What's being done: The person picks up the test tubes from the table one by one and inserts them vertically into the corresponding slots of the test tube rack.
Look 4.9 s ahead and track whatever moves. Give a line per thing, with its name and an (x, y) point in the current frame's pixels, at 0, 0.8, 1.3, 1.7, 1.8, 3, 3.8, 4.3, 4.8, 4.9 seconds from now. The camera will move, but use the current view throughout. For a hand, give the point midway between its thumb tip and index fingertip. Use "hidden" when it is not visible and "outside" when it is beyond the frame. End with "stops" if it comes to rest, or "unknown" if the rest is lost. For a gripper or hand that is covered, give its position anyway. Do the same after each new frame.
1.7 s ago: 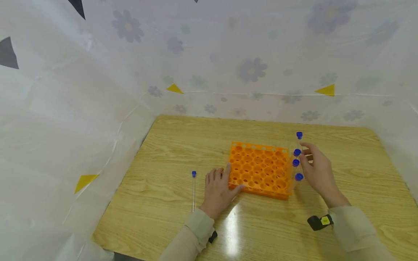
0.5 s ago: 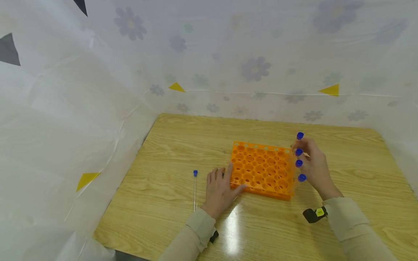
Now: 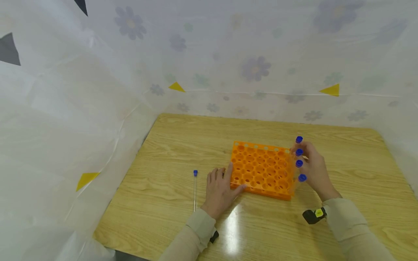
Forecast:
right hand: (296, 152) (297, 153) (301, 156) (302, 170) (301, 176) (287, 180) stops

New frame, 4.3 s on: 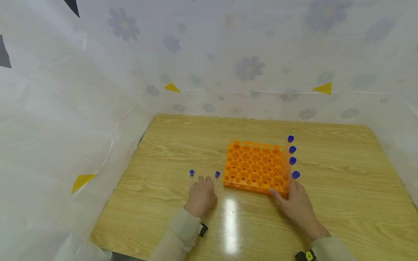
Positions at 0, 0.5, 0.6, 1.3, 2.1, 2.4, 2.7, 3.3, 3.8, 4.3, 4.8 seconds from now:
clear test tube with blue cap: (212, 191) (213, 190) (213, 189) (213, 174) (232, 164) (248, 165) (258, 168) (270, 175) (271, 177) (272, 180) (274, 179)
left hand: (211, 191) (211, 190) (211, 190) (214, 176) (237, 167) (253, 169) (266, 170) (277, 177) (278, 179) stops

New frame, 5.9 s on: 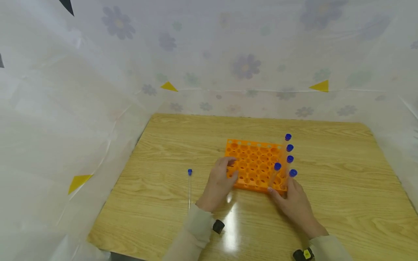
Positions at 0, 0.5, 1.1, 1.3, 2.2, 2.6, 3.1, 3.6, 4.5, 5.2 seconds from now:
clear test tube with blue cap: (189, 191) (189, 191) (189, 191) (189, 191) (193, 188) (197, 186) (202, 173) (215, 164) (248, 157) (266, 160)
left hand: (239, 166) (211, 166) (195, 176) (193, 178) (195, 187) (200, 185) (204, 174) (219, 168) (251, 158) (271, 158)

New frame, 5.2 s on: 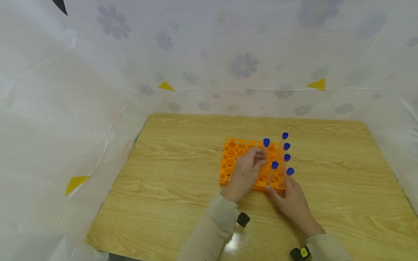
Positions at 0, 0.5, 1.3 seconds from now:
clear test tube with blue cap: (263, 159) (267, 162) (269, 166)
left hand: (268, 157) (273, 159) (273, 164)

